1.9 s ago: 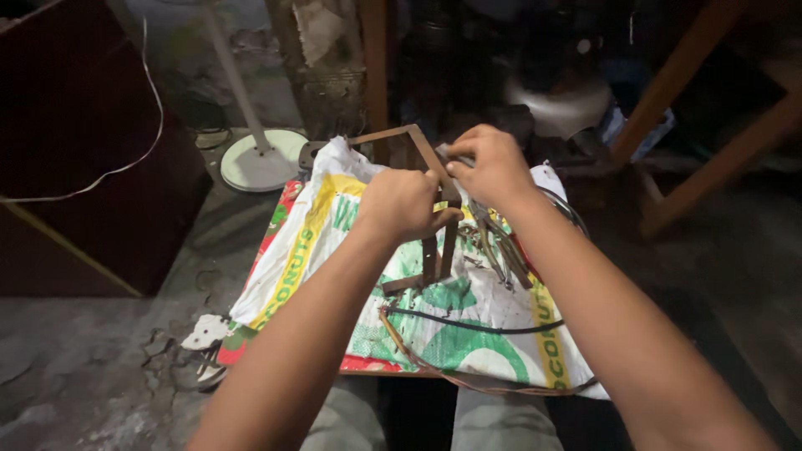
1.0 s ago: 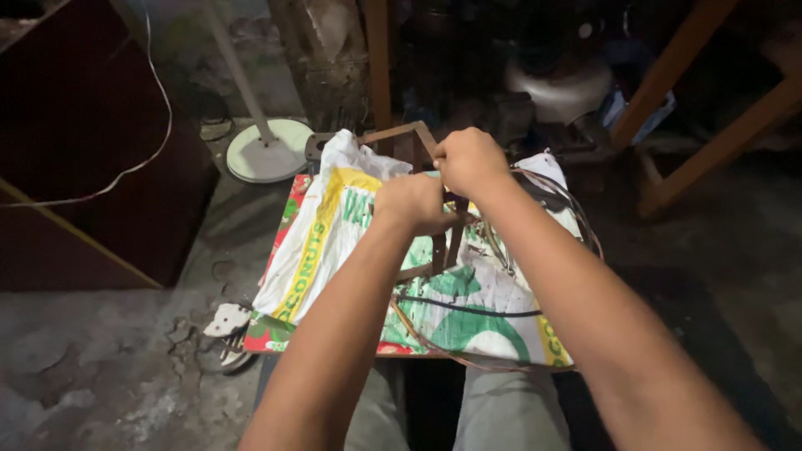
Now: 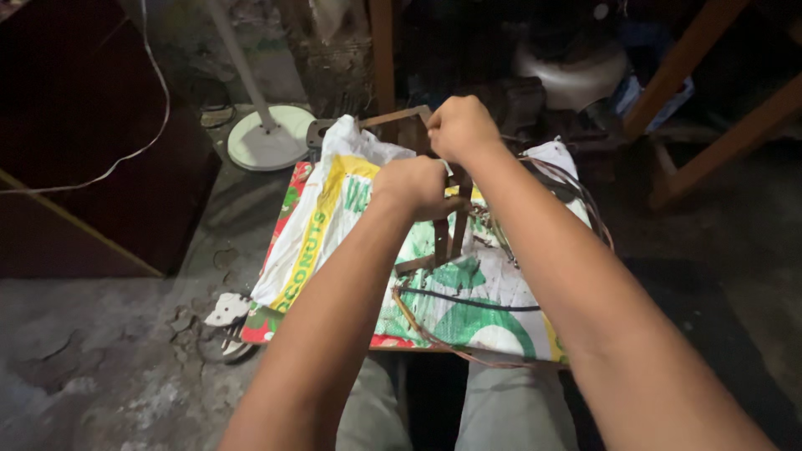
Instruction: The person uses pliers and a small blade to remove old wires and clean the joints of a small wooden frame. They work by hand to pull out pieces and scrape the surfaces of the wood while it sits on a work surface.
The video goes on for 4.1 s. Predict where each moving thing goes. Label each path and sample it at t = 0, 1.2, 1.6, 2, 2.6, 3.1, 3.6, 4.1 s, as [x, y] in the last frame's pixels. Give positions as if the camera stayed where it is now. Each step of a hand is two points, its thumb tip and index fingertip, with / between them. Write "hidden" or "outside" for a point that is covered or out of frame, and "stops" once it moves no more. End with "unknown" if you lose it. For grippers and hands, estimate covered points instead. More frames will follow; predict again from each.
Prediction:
left hand: [465, 212]/[444, 193] [463, 206]/[434, 192] [466, 204]/[438, 193] [484, 193]/[438, 192] [479, 181]/[442, 191] stops
right hand: [431, 137]/[427, 128] [450, 154]/[440, 140] [439, 139]/[435, 129] [437, 135]/[429, 126] [443, 140]/[438, 133] [432, 123]/[433, 120] [438, 133]/[431, 130] [428, 120]/[432, 119]

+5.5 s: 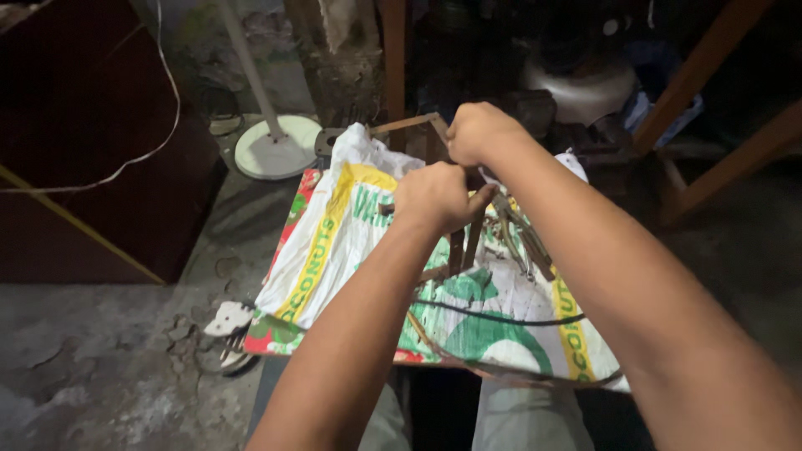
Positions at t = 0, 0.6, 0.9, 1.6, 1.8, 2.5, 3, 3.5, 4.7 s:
left hand: [497, 193]/[469, 198] [494, 194]/[465, 199] [489, 196]/[473, 190] [485, 194]/[463, 193] [484, 196]/[464, 193] [495, 193]/[469, 195] [485, 195]/[464, 196] [482, 200]/[465, 198] [490, 193]/[467, 197]
right hand: [457, 150]/[447, 143] [459, 147]/[457, 140] [457, 146]/[455, 137] [445, 135]/[442, 129] [439, 134]/[440, 127] [456, 144]/[443, 133] [448, 130]/[448, 123] [441, 118]/[440, 116] [444, 123]/[441, 118]

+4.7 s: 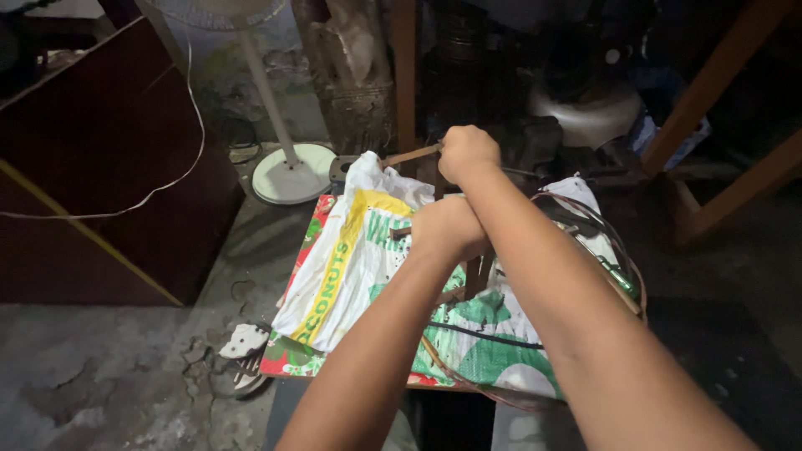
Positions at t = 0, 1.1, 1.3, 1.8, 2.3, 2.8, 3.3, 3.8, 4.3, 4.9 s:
left hand: [496, 221]/[475, 226] [509, 223]/[478, 227] [507, 227]/[470, 230] [496, 234]/[484, 223] [492, 234]/[478, 223] [491, 233]/[467, 228] [498, 220]/[478, 223] [506, 225]/[479, 227] [491, 235]/[477, 229] [428, 155]/[408, 161]

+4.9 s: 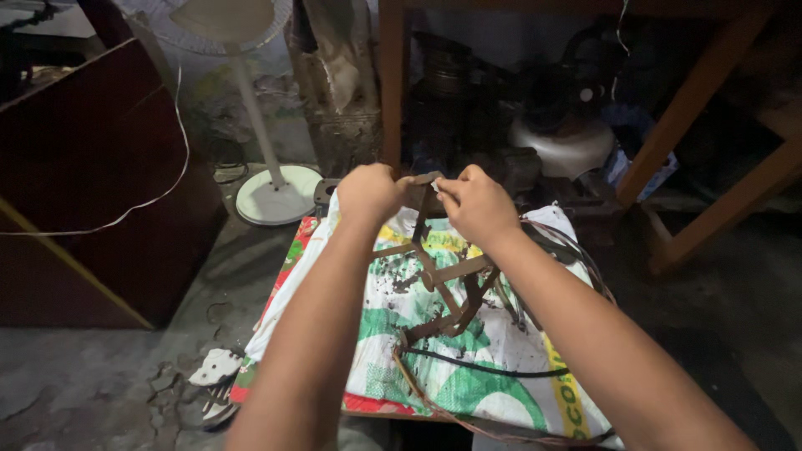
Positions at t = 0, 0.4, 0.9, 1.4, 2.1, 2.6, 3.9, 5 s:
brown rectangular frame: [436, 257] [437, 207] [441, 218] [438, 218] [443, 223] [426, 228] [450, 232] [453, 233]
small gray scraping blade: [437, 184] [481, 155] [480, 175] [474, 172] [487, 200] [482, 199] [449, 187] hidden
left hand: [410, 180]/[391, 185] [414, 158]/[400, 168] [435, 195]/[430, 202] [446, 193]/[434, 208] [465, 222]/[454, 232] [508, 250]/[499, 240] [459, 202]/[461, 202] [460, 196]/[459, 210]
right hand: [441, 194]/[439, 182] [474, 166]/[478, 143] [480, 179]/[486, 175] [472, 177]/[479, 176] [491, 198]/[494, 190] [478, 212]/[489, 187] [457, 197]/[455, 185] [445, 200]/[432, 192]

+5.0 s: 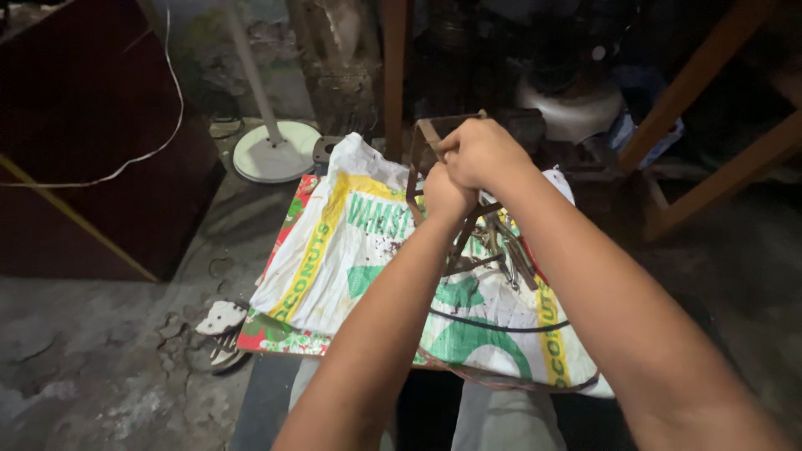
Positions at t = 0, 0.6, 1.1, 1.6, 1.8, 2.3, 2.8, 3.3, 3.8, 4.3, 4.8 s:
brown rectangular frame: [457, 194] [452, 200] [460, 197] [464, 190] [455, 195] [456, 194] [460, 203] [474, 197] [458, 196] stops
left hand: [467, 156]/[465, 172] [489, 166]/[476, 176] [498, 175]/[480, 178] [501, 171]/[483, 167] [476, 164]/[473, 164] [499, 164]/[477, 156] [517, 179]/[498, 176] [499, 164]/[480, 171] [475, 166]/[474, 171] [495, 174]/[481, 179] [490, 163]/[483, 162]
right hand: [453, 159]/[440, 151] [446, 150]/[434, 135] [459, 154]/[448, 146] [464, 150]/[452, 139] [449, 152]/[438, 141] [451, 151]/[436, 137] [460, 131]/[452, 117] [480, 154]/[478, 139] [453, 151]/[447, 141] [444, 135]/[444, 129] [453, 147]/[447, 136]

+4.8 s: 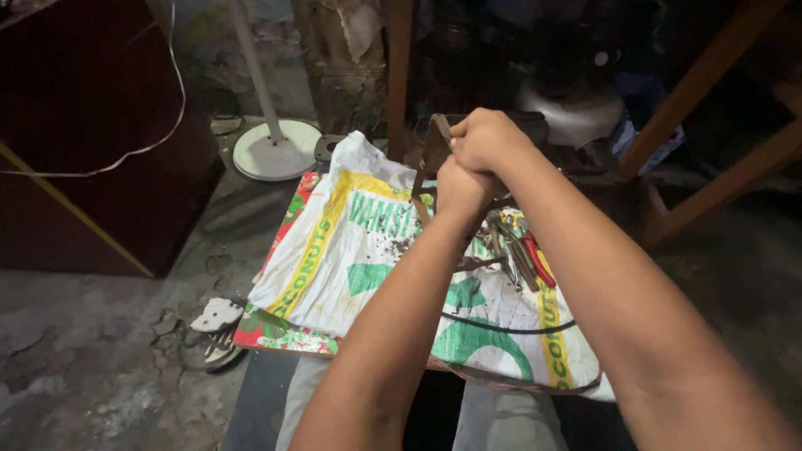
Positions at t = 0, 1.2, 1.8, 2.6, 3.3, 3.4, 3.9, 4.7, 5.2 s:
brown rectangular frame: [461, 194] [466, 195] [460, 196] [465, 199] [480, 196] [481, 194] [485, 196] [487, 198] [474, 205]
small gray scraping blade: hidden hidden hidden hidden [488, 148] [488, 147] [479, 137] [480, 116] [497, 114]
left hand: [491, 163]/[484, 162] [508, 169]/[495, 159] [508, 170]/[491, 169] [507, 175]/[500, 177] [497, 171]/[483, 174] [485, 176]/[478, 174] [482, 183]/[470, 175] [488, 186]/[476, 181] [484, 192]/[455, 179]
right hand: [454, 147]/[449, 136] [468, 149]/[457, 139] [459, 152]/[444, 138] [460, 134]/[455, 118] [490, 148]/[481, 136] [494, 153]/[484, 143] [489, 144]/[497, 146] [483, 123]/[491, 135] [502, 118]/[512, 129]

